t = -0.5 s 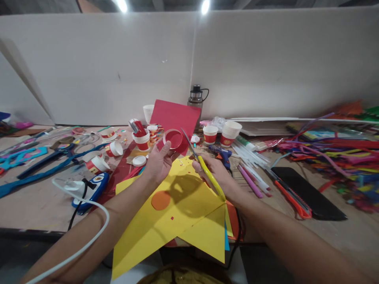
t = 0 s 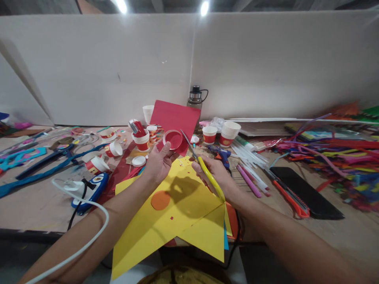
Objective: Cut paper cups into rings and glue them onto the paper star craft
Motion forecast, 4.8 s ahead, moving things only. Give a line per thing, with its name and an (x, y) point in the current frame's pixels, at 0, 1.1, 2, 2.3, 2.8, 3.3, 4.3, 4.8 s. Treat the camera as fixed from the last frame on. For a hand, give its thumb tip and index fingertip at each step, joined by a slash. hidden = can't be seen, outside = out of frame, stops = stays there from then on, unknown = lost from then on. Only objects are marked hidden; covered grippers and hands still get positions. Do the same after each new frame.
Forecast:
paper cup ring with red paper backing: (172, 140) (175, 143) (176, 144) (176, 144) (173, 146) (176, 150) stops
red paper sheet: (175, 121) (180, 122) (183, 123) (183, 123) (181, 124) (186, 128) (187, 132) (189, 132)
left hand: (171, 141)/(168, 135) (175, 144)/(171, 139) (175, 145)/(172, 139) (174, 145)/(171, 138) (174, 146)/(170, 136) (179, 151)/(172, 141) (175, 152)/(171, 139) (176, 152)/(172, 139)

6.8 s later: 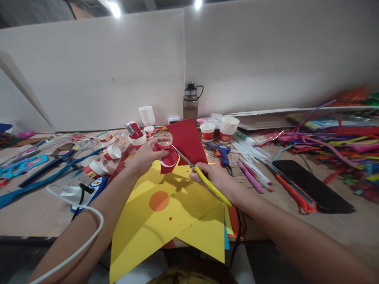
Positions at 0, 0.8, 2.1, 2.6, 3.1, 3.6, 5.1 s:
scissors with yellow and red handles: (200, 173) (202, 177) (202, 192) stops
paper cup ring with red paper backing: (169, 157) (167, 163) (167, 157) (175, 160) (163, 150) (163, 149) (175, 158)
red paper sheet: (187, 142) (180, 172) stops
left hand: (171, 151)/(170, 139) (170, 159)/(172, 145) (168, 151)/(164, 142) (176, 154)/(170, 147) (166, 147)/(162, 143) (165, 146)/(162, 144) (176, 155)/(175, 152)
right hand: (189, 176)/(196, 180) (188, 177)/(197, 185) (175, 159)/(178, 151) (178, 160)/(179, 161) (182, 158)/(186, 164) (196, 174)/(196, 168) (194, 164)/(194, 168)

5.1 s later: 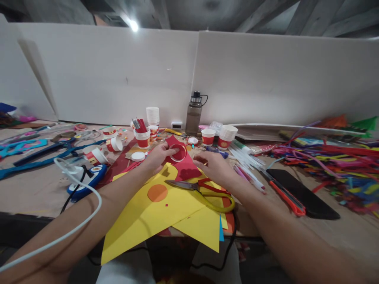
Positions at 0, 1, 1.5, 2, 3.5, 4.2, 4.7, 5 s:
paper cup ring with red paper backing: (178, 152) (168, 146) (164, 141) (165, 142) stops
left hand: (180, 150)/(178, 147) (170, 141)/(167, 141) (166, 137)/(162, 136) (167, 137)/(163, 137) (169, 139)/(166, 139) (169, 140)/(166, 140) (169, 140)/(166, 137) (169, 137)/(168, 135)
right hand: (196, 160)/(195, 164) (199, 143)/(197, 145) (187, 144)/(188, 139) (184, 139)/(188, 137) (190, 143)/(192, 141) (190, 132)/(192, 131) (205, 186)/(200, 182) (211, 196)/(198, 190)

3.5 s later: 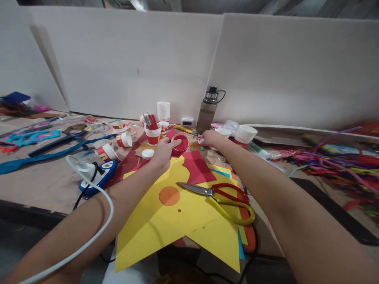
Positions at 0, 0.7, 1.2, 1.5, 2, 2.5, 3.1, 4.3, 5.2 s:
scissors with yellow and red handles: (215, 194) (215, 194) (216, 195) (214, 193) (227, 178) (218, 181) (217, 194) stops
red paper sheet: (198, 167) (198, 167) (198, 167) (198, 167) (204, 148) (215, 166) (213, 168) (201, 168) (201, 163)
right hand: (202, 143)/(204, 140) (203, 132)/(205, 130) (222, 196)/(217, 190) (228, 207)/(212, 197) (231, 185)/(219, 168) (228, 190)/(213, 177) (226, 188)/(222, 184) (208, 173)/(196, 162) (194, 154)/(188, 153)

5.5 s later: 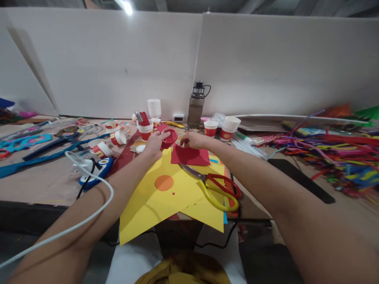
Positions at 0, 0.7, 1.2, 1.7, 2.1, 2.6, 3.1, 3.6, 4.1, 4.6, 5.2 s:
scissors with yellow and red handles: (207, 179) (206, 179) (209, 165) (206, 148) (205, 154) stops
paper cup ring with red paper backing: (169, 136) (170, 138) (168, 137) (179, 142) (183, 144) stops
left hand: (171, 132)/(169, 131) (171, 134)/(169, 133) (170, 133)/(168, 131) (181, 138)/(179, 136) (184, 137)/(183, 137) (183, 135)/(181, 134) (183, 135)/(181, 135) (184, 136)/(182, 135) (184, 136)/(182, 135) (186, 136)/(183, 136) (187, 139)/(184, 138)
right hand: (186, 147)/(180, 147) (206, 178)/(206, 173) (213, 173)/(206, 162) (199, 152)/(199, 135) (196, 154)/(197, 149) (196, 155)/(196, 156) (196, 156)/(197, 158) (196, 156)/(192, 153) (196, 156)/(199, 160) stops

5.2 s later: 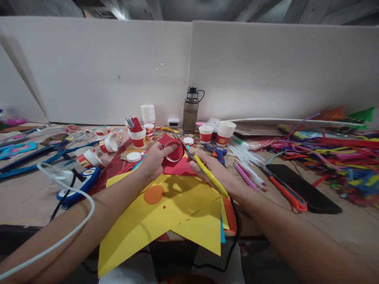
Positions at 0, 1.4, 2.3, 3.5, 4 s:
left hand: (178, 145)/(176, 144) (179, 146)/(178, 145) (180, 148)/(179, 146) (181, 150)/(181, 148) (180, 151)/(180, 151)

